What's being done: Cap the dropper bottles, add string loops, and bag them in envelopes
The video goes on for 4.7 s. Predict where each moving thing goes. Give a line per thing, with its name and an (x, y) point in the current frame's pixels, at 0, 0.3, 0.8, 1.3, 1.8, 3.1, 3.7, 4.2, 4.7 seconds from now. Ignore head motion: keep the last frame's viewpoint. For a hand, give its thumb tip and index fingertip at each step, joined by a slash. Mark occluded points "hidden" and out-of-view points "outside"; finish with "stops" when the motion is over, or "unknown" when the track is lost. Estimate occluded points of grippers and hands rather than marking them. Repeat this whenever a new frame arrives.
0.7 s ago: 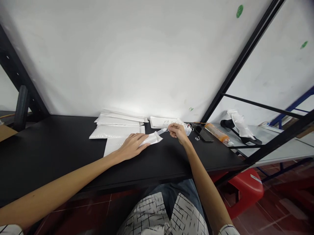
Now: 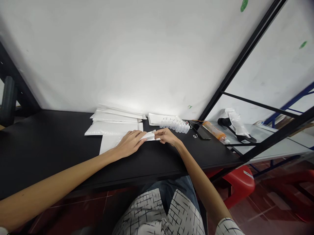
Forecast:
white padded envelope: (128, 142) (128, 142) (127, 143) (128, 136) (128, 135) (125, 114) (123, 111) stops
white padded envelope: (162, 119) (162, 119) (162, 119) (162, 119) (162, 119) (162, 119) (164, 119) (165, 87) (140, 136)
left hand: (146, 139)/(147, 134) (147, 143)/(147, 137) (147, 149)/(149, 139) (145, 136)/(146, 126) (146, 134)/(146, 124) (141, 121)/(142, 117) (152, 120)/(152, 120) (140, 98)/(142, 99) (128, 155)/(132, 142)
right hand: (154, 138)/(153, 137) (162, 124)/(160, 123) (164, 121)/(162, 121) (167, 122)/(167, 124) (160, 125)/(158, 125) (164, 137)/(161, 138) (165, 137)/(162, 138) (170, 133)/(167, 134) (169, 118)/(169, 116)

